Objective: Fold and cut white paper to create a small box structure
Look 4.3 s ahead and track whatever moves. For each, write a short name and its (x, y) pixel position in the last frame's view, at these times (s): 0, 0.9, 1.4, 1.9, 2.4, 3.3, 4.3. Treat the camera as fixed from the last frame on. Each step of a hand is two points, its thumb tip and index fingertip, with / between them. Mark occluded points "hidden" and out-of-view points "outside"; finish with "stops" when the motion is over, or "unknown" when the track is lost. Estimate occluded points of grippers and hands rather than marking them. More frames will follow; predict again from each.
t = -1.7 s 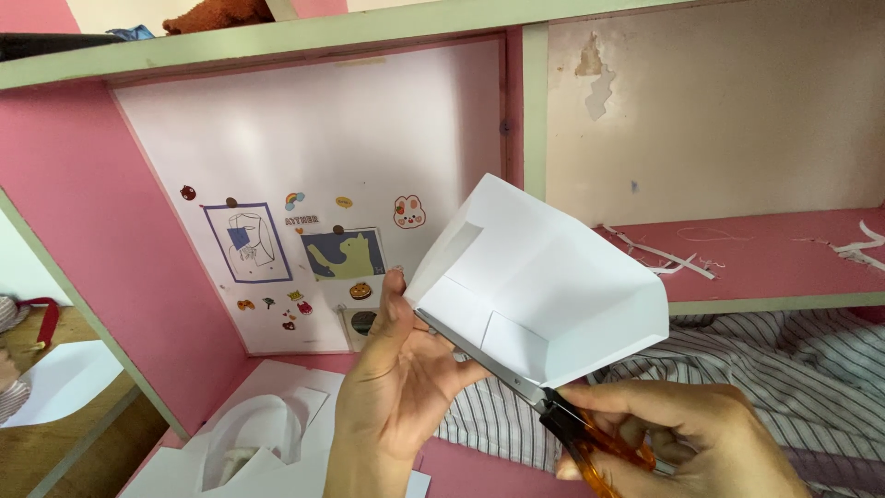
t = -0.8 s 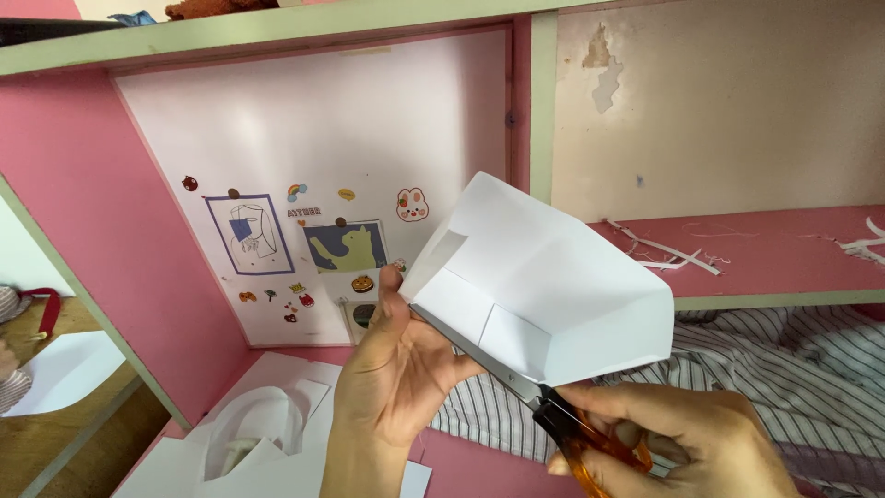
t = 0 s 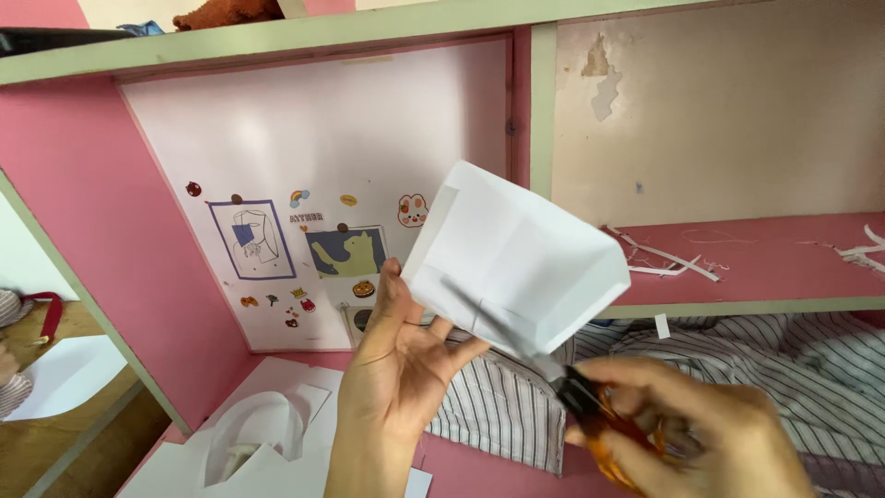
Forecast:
folded white paper box: (512, 260) (647, 380) (640, 401) (634, 390) (548, 349) (642, 493) outside
orange-handled scissors: (570, 387) (710, 329) (688, 331) (698, 333) (672, 225) outside outside
translucent purple ruler: (843, 477) (843, 477) (843, 477) (843, 477) (843, 477) (843, 477) outside
left hand: (394, 281)/(393, 266) (625, 372)/(618, 300) (635, 390)/(634, 317) (605, 377)/(613, 317) (484, 326)/(484, 271) (565, 416)/(563, 442) outside
right hand: (596, 443)/(581, 372) (630, 352)/(674, 319) (628, 356)/(665, 330) (629, 394)/(719, 348) (667, 256)/(683, 223) outside outside

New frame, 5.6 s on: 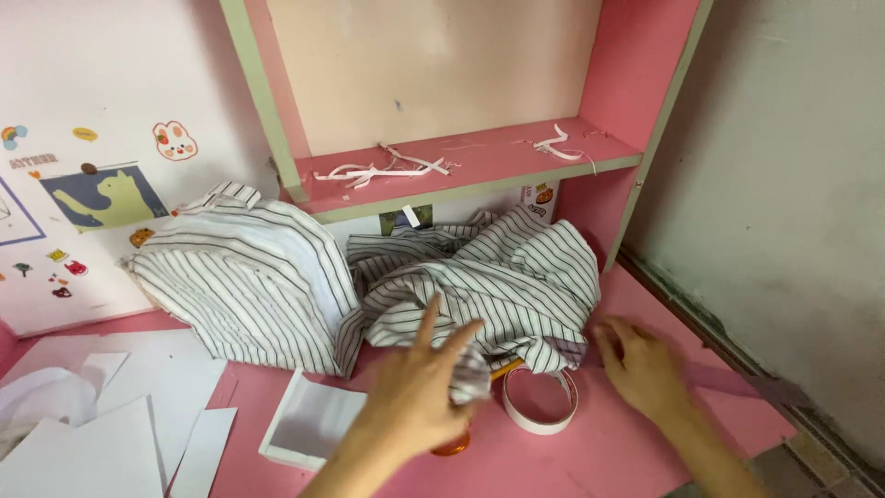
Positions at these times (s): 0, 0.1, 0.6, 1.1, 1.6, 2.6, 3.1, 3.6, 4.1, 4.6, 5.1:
folded white paper box: (312, 421) (312, 421) (312, 421) (312, 421) (312, 421) (301, 427) (291, 427) (293, 418) (302, 409) (307, 421) (310, 422)
translucent purple ruler: (708, 379) (719, 379) (592, 410) stops
loose striped fabric: (484, 293) (486, 292) (484, 290) (465, 260) (495, 277) (461, 317) stops
left hand: (465, 412)/(480, 321) (495, 411)/(507, 347) (459, 358)/(474, 328) (461, 324)/(469, 287) (455, 340)/(468, 307) (330, 469)/(333, 474) (328, 465)/(330, 468) (316, 461)/(338, 457) (315, 453)/(318, 464) (280, 421)/(270, 426) (266, 439)/(286, 432)
right hand: (600, 336)/(600, 323) (624, 336)/(620, 326) (576, 402)/(568, 404) (572, 187)/(568, 197) (556, 233)/(554, 228) (343, 455)/(338, 457) (338, 442)/(349, 448) (342, 443)/(341, 441) (336, 464)/(342, 444) (361, 455)/(365, 452) (342, 459)/(351, 446)

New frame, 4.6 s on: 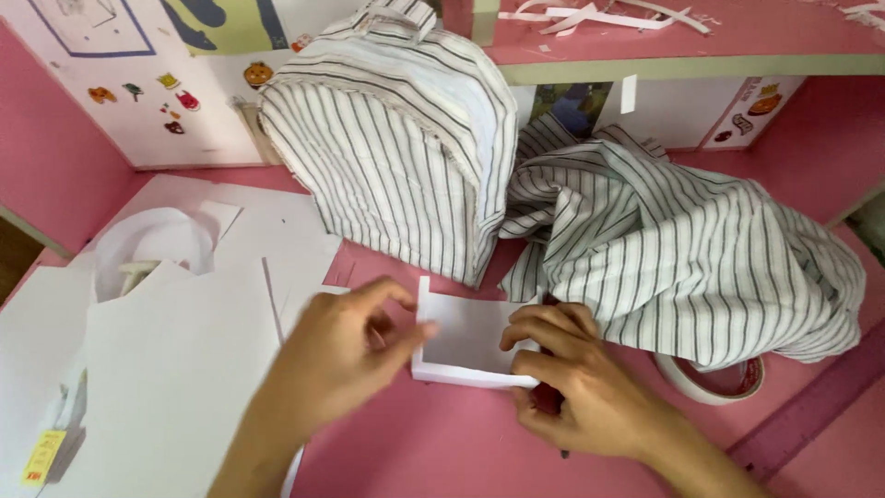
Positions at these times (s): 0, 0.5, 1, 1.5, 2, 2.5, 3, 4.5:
folded white paper box: (470, 339) (468, 336) (486, 331) (470, 326) (467, 334) (488, 295) (509, 288) (502, 310)
left hand: (439, 330)/(421, 331) (414, 344)/(432, 339) (468, 384)/(486, 360) (482, 396)/(484, 364) (437, 373)/(470, 349) (475, 346)/(481, 359) (456, 334)/(464, 357) (480, 354)/(483, 375)
right hand: (518, 387)/(527, 388) (495, 386)/(504, 373) (499, 406)/(519, 376) (512, 385)/(519, 375) (507, 397)/(521, 376) (523, 360)/(522, 368) (540, 357)/(534, 359) (546, 360)/(552, 367)

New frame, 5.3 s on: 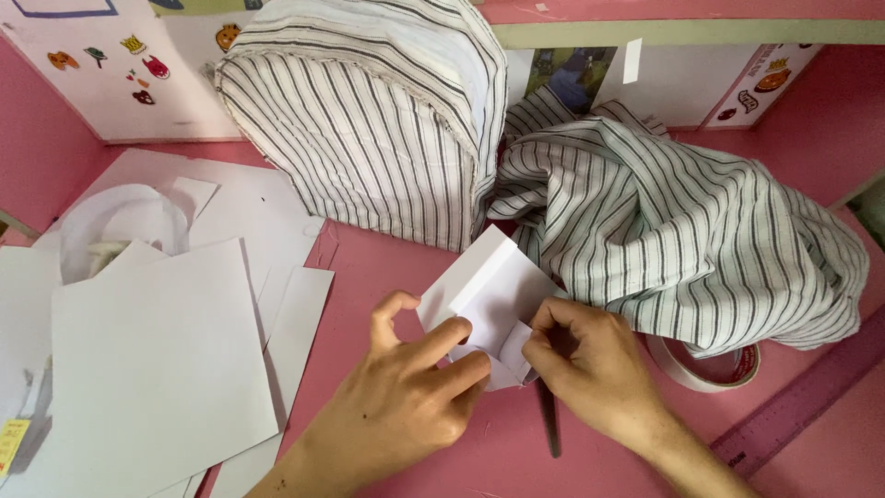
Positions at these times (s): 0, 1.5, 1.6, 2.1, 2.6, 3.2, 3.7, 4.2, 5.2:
folded white paper box: (489, 302) (494, 305) (494, 307) (490, 304) (491, 315) (489, 315) (481, 319) (472, 322) (467, 320)
left hand: (462, 354)/(458, 390) (475, 367)/(483, 400) (485, 374)/(487, 403) (477, 357)/(488, 394) (487, 369)/(490, 402) (469, 366)/(473, 406) (500, 435)/(478, 404) (487, 398)/(499, 387) (483, 415)/(482, 430)
right hand: (536, 346)/(543, 357) (511, 346)/(519, 368) (512, 348)/(526, 367) (511, 349)/(526, 372) (515, 343)/(539, 366) (519, 344)/(550, 367) (532, 351)/(578, 357) (531, 354)/(566, 365) (521, 354)/(551, 368)

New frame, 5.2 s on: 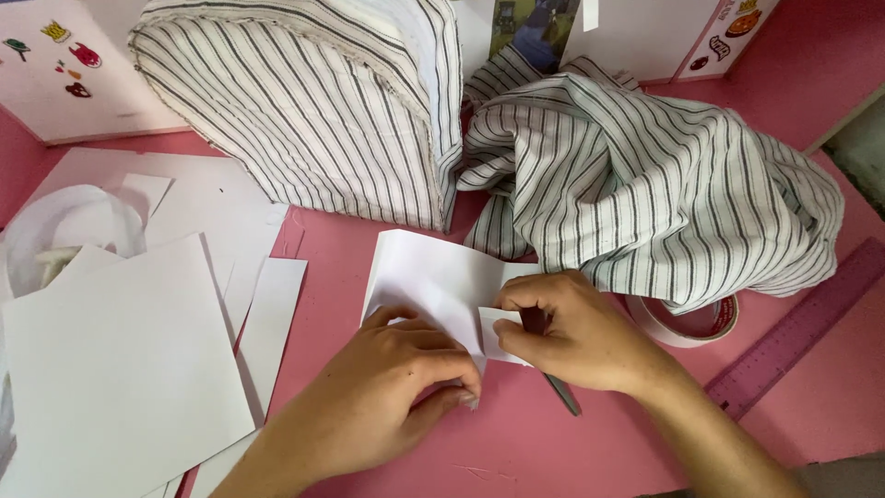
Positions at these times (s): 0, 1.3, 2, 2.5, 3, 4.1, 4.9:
folded white paper box: (442, 295) (449, 296) (450, 292) (445, 295) (460, 283) (445, 286) (444, 283)
left hand: (464, 391)/(463, 406) (465, 378)/(465, 398) (460, 392)/(454, 414) (472, 429)/(454, 446) (454, 426)/(446, 446) (460, 342)/(456, 327) (464, 336)/(480, 297)
right hand: (502, 325)/(532, 337) (509, 335)/(546, 338) (506, 328)/(542, 331) (506, 326)/(543, 332) (513, 315)/(543, 321) (502, 307)/(484, 307) (475, 351)/(475, 341)

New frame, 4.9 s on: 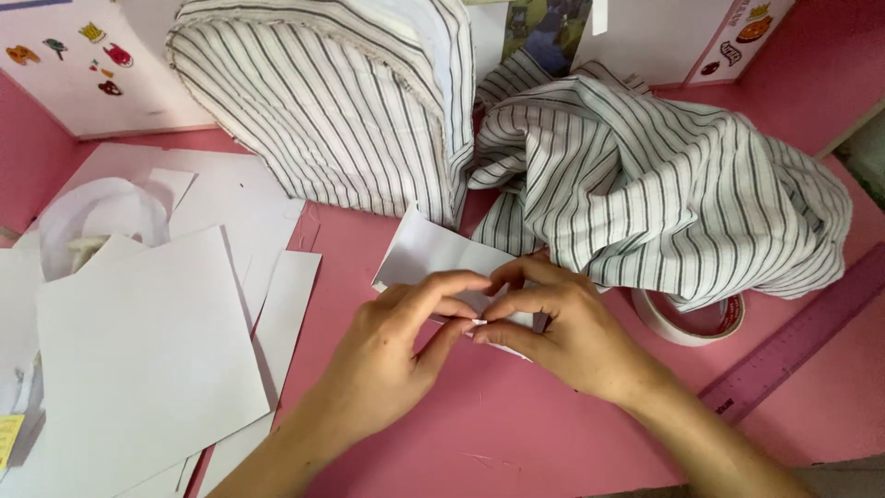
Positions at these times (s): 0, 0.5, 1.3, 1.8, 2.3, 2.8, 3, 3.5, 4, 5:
folded white paper box: (449, 270) (420, 279) (443, 281) (432, 271) (441, 279) (426, 267) (431, 274) (394, 272) (409, 271) (424, 283)
left hand: (468, 322)/(484, 283) (461, 323)/(476, 276) (458, 307)/(418, 290) (435, 286)/(396, 283) (457, 303)/(412, 293) (428, 284)/(382, 285) (454, 307)/(427, 277) (486, 368)/(507, 277) (400, 319)/(430, 300) (393, 286)/(417, 271)
right hand: (479, 339)/(478, 329) (478, 320)/(471, 314) (494, 308)/(489, 306) (500, 308)/(498, 309) (489, 306)/(479, 305) (496, 302)/(490, 298) (503, 300)/(501, 291) (511, 292)/(491, 270) (502, 312)/(484, 297) (560, 260)/(542, 303)

